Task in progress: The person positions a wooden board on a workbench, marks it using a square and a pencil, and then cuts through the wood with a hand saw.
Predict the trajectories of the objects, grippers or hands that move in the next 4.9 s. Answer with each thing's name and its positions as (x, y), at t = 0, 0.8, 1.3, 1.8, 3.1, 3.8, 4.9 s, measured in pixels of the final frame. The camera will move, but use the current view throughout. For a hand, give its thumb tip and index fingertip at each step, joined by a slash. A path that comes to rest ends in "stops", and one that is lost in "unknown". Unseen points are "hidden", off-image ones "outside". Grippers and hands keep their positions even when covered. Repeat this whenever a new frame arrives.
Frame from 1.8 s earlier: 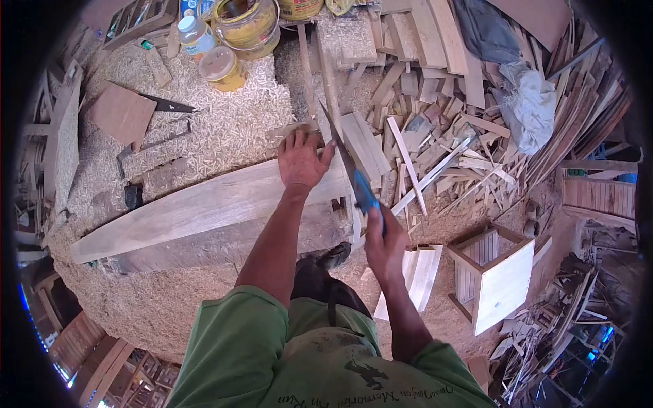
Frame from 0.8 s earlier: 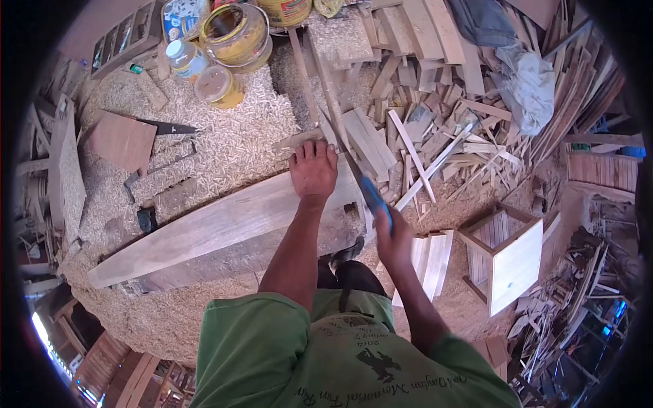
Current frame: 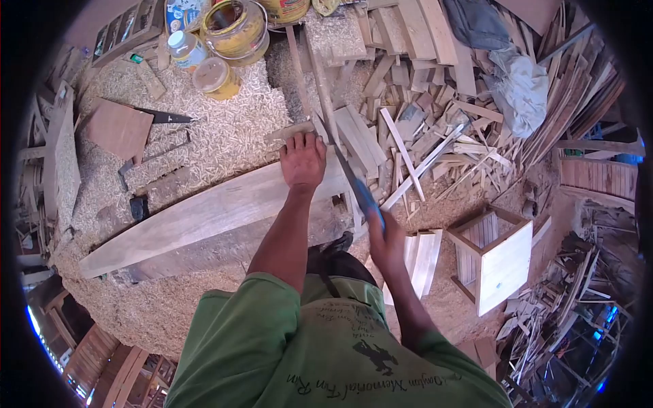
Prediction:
hand saw with blue handle: (350, 176) (331, 136) (329, 135) (330, 135) (361, 216) (334, 144) (342, 162)
right hand: (372, 213)/(371, 211) (350, 168)/(353, 165) (344, 162)/(349, 160) (344, 159)/(346, 161) (380, 267)/(383, 253) (347, 176)/(350, 173) (355, 193)/(358, 189)

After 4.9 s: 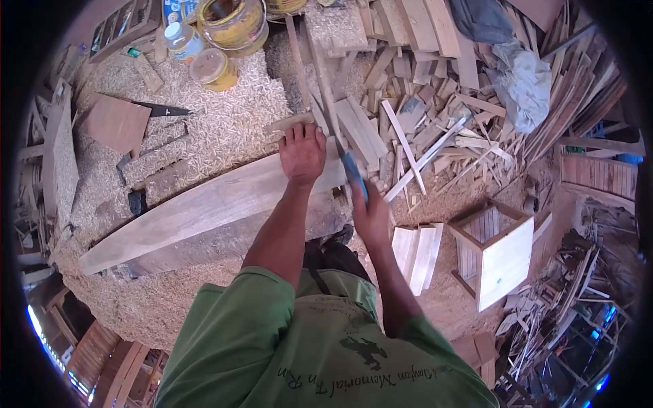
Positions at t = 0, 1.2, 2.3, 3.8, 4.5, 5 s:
hand saw with blue handle: (342, 153) (361, 207) (344, 152) (331, 133) (354, 184) (354, 188)
right hand: (356, 185)/(358, 181) (374, 253)/(378, 239) (350, 182)/(355, 173) (345, 155)/(351, 162) (373, 215)/(374, 218) (372, 220)/(372, 221)

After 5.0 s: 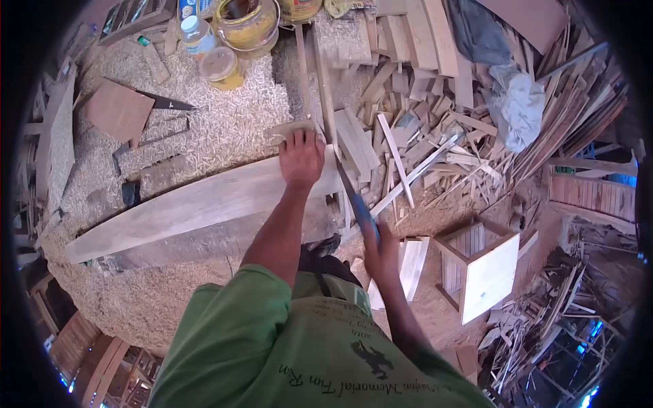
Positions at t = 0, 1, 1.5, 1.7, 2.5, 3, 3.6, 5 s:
hand saw with blue handle: (351, 194) (361, 228) (358, 225) (347, 192) (358, 240) (358, 244) (354, 217) (360, 229)
right hand: (366, 225)/(366, 227) (380, 273)/(378, 261) (373, 268)/(375, 256) (356, 229)/(358, 223) (372, 288)/(373, 275) (371, 295)/(375, 278) (362, 266)/(365, 253) (373, 286)/(376, 273)

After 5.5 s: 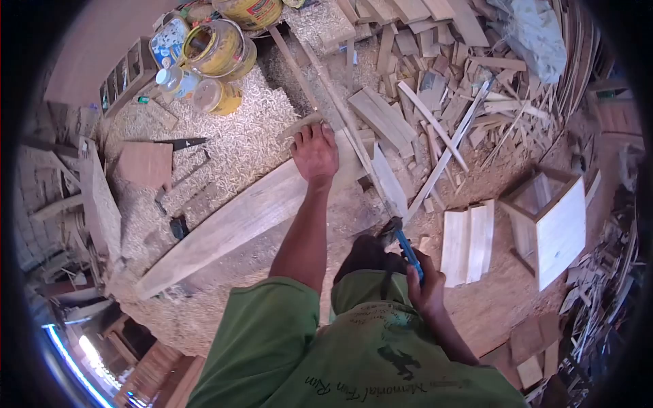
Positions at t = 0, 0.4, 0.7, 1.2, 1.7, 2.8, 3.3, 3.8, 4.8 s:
hand saw with blue handle: (388, 209) (371, 175) (351, 143) (349, 140) (347, 139) (340, 134) (331, 127) (337, 132) (342, 139)
right hand: (409, 264)/(414, 250) (393, 220)/(400, 215) (364, 174)/(372, 170) (365, 171)/(373, 173) (360, 161)/(370, 163) (356, 160)/(367, 160) (350, 153)/(363, 161) (355, 159)/(368, 165) (361, 170)/(372, 174)

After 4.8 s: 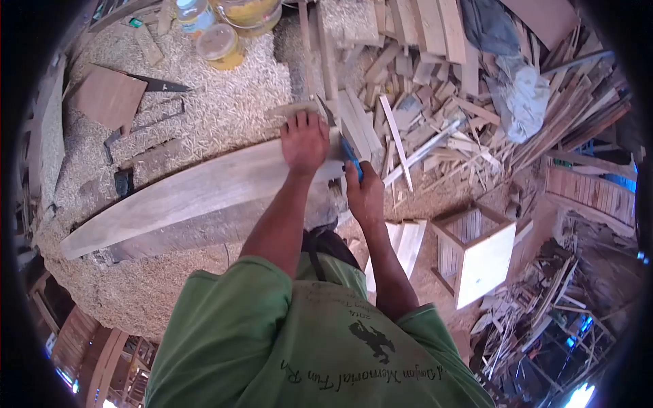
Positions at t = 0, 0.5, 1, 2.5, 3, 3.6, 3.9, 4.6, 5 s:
hand saw with blue handle: (341, 138) (340, 133) (348, 160) (361, 233) (359, 230) (352, 194) (362, 235) (355, 187) (362, 230)
left hand: (321, 124)/(314, 121) (325, 124)/(316, 119) (307, 187)/(294, 134) (296, 187)/(293, 133) (294, 186)/(292, 133) (293, 186)/(295, 132) (294, 184)/(294, 132) (297, 186)/(295, 133) (300, 185)/(295, 133)
right hand: (352, 172)/(357, 178) (346, 163)/(350, 165) (358, 186)/(355, 185) (371, 279)/(372, 266) (365, 275)/(368, 262) (355, 230)/(360, 219) (369, 280)/(371, 265) (358, 221)/(360, 214) (373, 272)/(375, 261)

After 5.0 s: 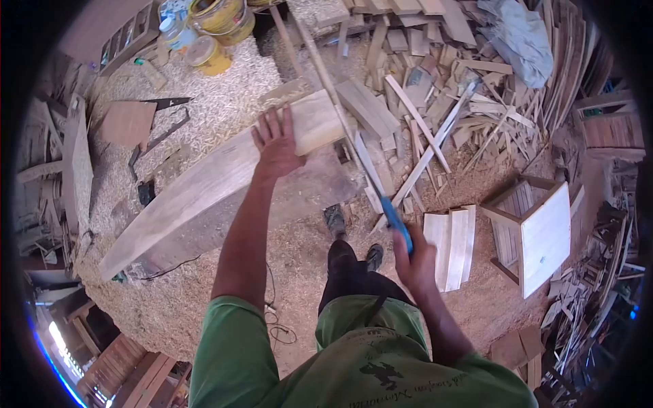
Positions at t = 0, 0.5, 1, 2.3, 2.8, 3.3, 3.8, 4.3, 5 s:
hand saw with blue handle: (371, 184) (372, 181) (370, 175) (363, 164) (369, 175) (369, 179) (372, 184) (364, 161) (360, 152)
right hand: (395, 234)/(399, 224) (396, 233)/(397, 223) (393, 232)/(398, 219) (382, 203)/(384, 199) (387, 221)/(390, 209) (388, 233)/(392, 222) (389, 238)/(394, 226) (384, 223)/(391, 203) (381, 196)/(385, 193)

